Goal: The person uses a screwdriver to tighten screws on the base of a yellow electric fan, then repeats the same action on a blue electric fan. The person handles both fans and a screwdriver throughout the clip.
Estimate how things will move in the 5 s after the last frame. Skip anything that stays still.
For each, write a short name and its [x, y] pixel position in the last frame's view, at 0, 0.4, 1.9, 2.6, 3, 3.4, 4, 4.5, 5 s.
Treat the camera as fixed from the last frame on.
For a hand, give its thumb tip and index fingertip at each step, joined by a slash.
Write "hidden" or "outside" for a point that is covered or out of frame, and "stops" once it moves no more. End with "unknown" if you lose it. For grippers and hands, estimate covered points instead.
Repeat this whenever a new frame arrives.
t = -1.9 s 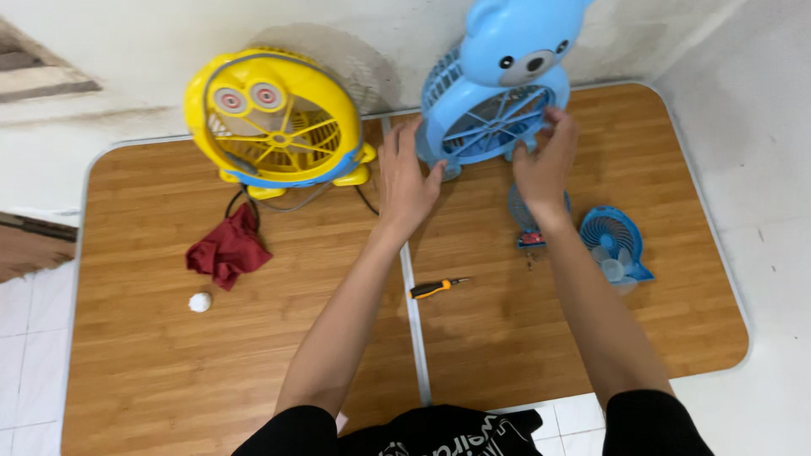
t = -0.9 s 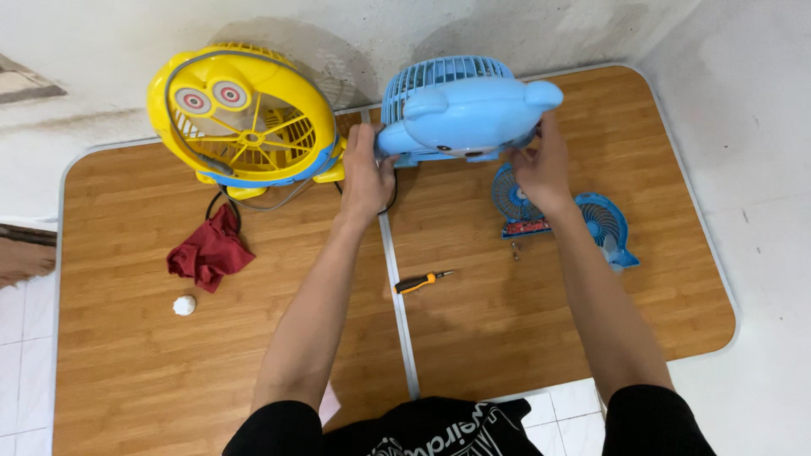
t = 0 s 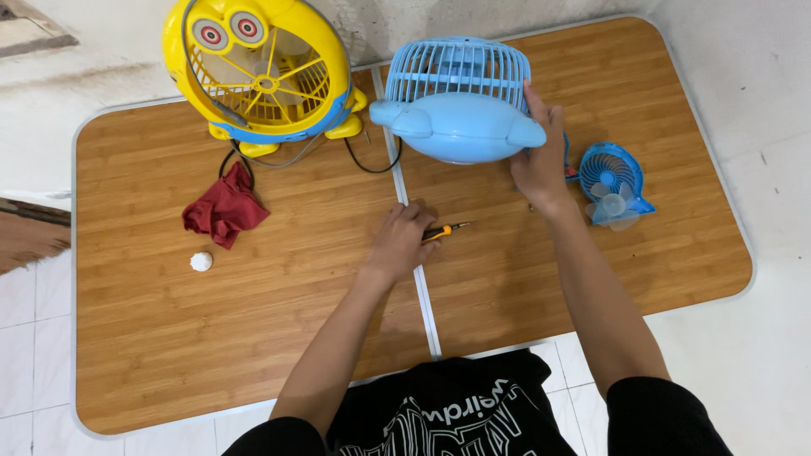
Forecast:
light blue bear-shaped fan: [457, 106] [459, 106] [421, 167] [420, 167] [419, 169] [417, 165] [409, 163] [400, 168] [400, 164]
orange and black screwdriver: [441, 232] [416, 205] [317, 198] [304, 207] [310, 205] [316, 209] [303, 202] [285, 218] [291, 216]
left hand: [435, 246]/[432, 222] [403, 219]/[403, 201] [353, 206]/[342, 189] [324, 208]/[324, 204] [337, 211]/[322, 205] [338, 212]/[318, 211] [317, 211]/[300, 197] [292, 214]/[270, 199] [302, 220]/[284, 197]
right hand: [520, 138]/[530, 84] [518, 137]/[532, 87] [460, 198]/[492, 171] [439, 203]/[487, 171] [431, 208]/[479, 178] [425, 207]/[479, 172] [433, 214]/[443, 203] [328, 227]/[320, 212] [330, 238]/[325, 219]

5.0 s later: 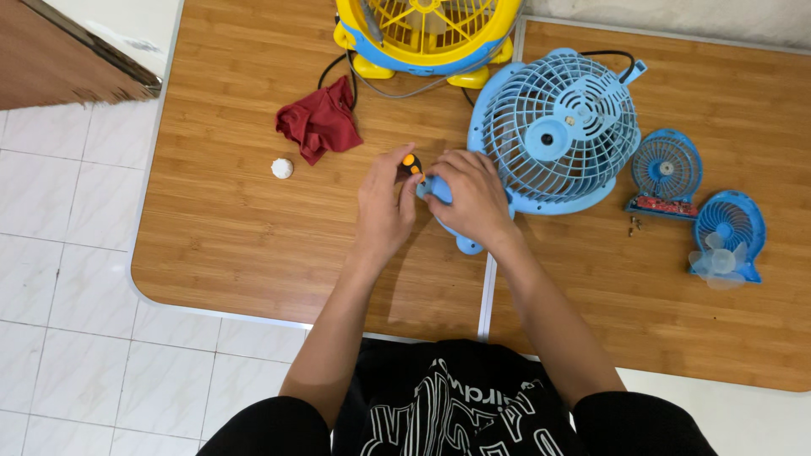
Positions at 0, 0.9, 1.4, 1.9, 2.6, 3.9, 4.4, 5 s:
orange and black screwdriver: [416, 170] [429, 172] [424, 175] [418, 168] [426, 169] [432, 164] [426, 165] [435, 162]
left hand: [417, 174]/[411, 145] [421, 180]/[437, 152] [438, 181]/[423, 163] [429, 166]/[425, 146] [446, 169]/[418, 162] [428, 162]/[430, 132] [441, 169]/[422, 148] [428, 167]/[441, 138]
right hand: [429, 199]/[431, 177] [430, 203]/[432, 178] [431, 202]/[434, 178] [425, 183]/[429, 164] [428, 183]/[432, 163] [430, 180]/[430, 169] [428, 181]/[434, 163] [434, 177]/[430, 165]

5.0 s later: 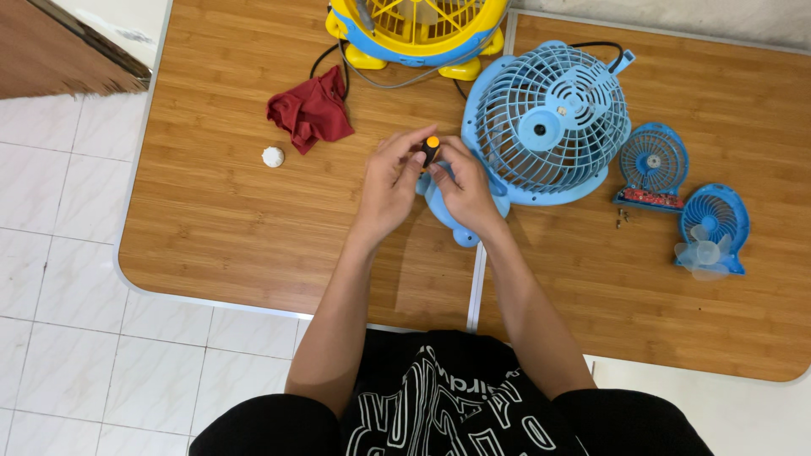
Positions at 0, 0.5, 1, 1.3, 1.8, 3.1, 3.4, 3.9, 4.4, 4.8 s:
orange and black screwdriver: [430, 152] [418, 164] [429, 154] [432, 150] [435, 151] [431, 144] [431, 140] [436, 128] [481, 149] [482, 146]
small metal screw: hidden hidden hidden [419, 180] [419, 172] hidden hidden hidden [389, 147] [389, 147]
left hand: [422, 156]/[436, 127] [441, 163]/[410, 147] [410, 171]/[410, 155] [417, 183]/[412, 173] [416, 175]/[413, 175] [385, 164]/[376, 159] [380, 167]/[376, 165] [385, 172]/[379, 157] [453, 206]/[418, 162] [469, 240]/[427, 167]
right hand: [428, 168]/[424, 155] [422, 181]/[427, 159] [432, 164]/[422, 153] [433, 163]/[425, 149] [434, 161]/[426, 149] [429, 153]/[426, 141] [429, 148]/[424, 137] [432, 139]/[426, 125] [476, 160]/[470, 147] [475, 159]/[470, 146]

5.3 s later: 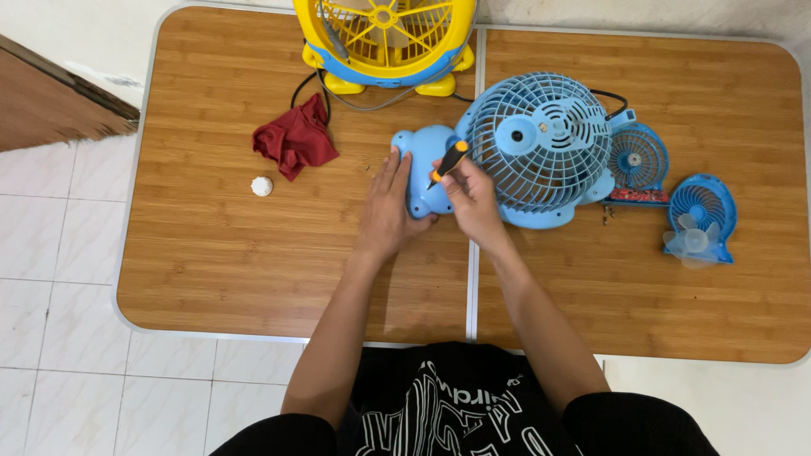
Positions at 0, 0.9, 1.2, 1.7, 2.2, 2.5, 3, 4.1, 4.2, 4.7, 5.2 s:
orange and black screwdriver: [445, 166] [419, 181] [424, 178] [418, 180] [421, 181] [419, 176] hidden [420, 176] stops
left hand: [431, 218]/[405, 153] [412, 184]/[424, 155] [419, 184]/[433, 160] [435, 183]/[413, 168] [414, 178]/[428, 154] [422, 184]/[417, 167] [421, 170]/[409, 155] [416, 171]/[425, 147] [415, 173]/[429, 152] [433, 181]/[409, 160] [415, 177]/[420, 153]
right hand: [442, 176]/[434, 165] [420, 191]/[418, 186] [421, 190]/[417, 184] [418, 196]/[422, 177] [423, 192]/[415, 175] [420, 190]/[421, 174] [416, 193]/[420, 176] [418, 189]/[413, 175] [420, 187]/[412, 174] [413, 196]/[420, 177] [421, 185]/[416, 174]

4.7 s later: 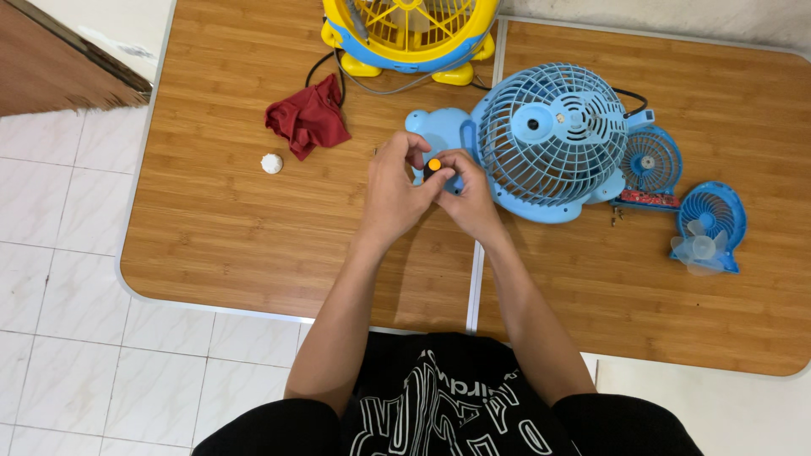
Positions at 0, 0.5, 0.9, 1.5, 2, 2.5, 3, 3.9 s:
left hand: [450, 173]/[427, 151] [431, 168]/[439, 144] [453, 172]/[423, 156] [441, 169]/[436, 147] [441, 168]/[439, 141] [444, 172]/[434, 143] [420, 174]/[418, 154] [427, 190]/[422, 189]
right hand: [427, 188]/[434, 169] [436, 177]/[431, 166] [427, 188]/[434, 170] [435, 178]/[435, 164] [432, 183]/[434, 169] [432, 182]/[434, 166] [433, 177]/[432, 170] [439, 176]/[437, 165]

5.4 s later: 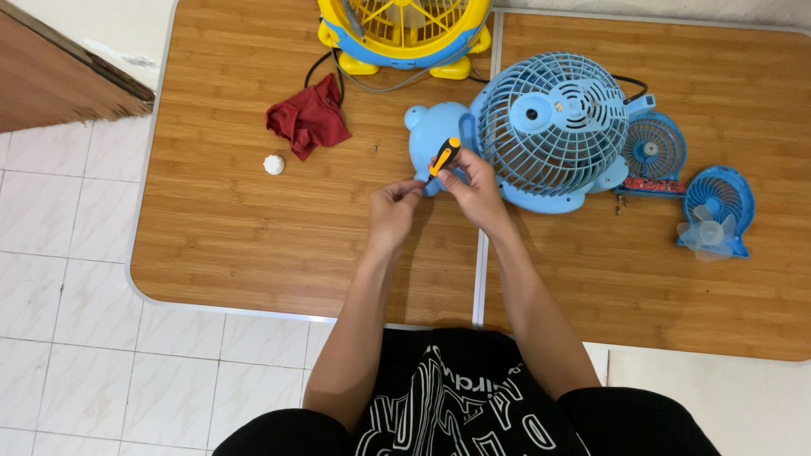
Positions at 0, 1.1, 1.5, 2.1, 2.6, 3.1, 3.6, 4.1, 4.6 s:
orange and black screwdriver: [440, 162] [438, 164] [439, 162] [438, 164] [439, 158] [437, 162] [445, 159] [445, 159] [434, 146]
left hand: [418, 188]/[423, 182] [419, 191]/[422, 188] [418, 191]/[420, 188] [419, 185]/[420, 159] [450, 163]/[442, 141] [419, 150]/[413, 141] [421, 190]/[417, 180] [426, 183]/[419, 177] [388, 169]/[378, 154]

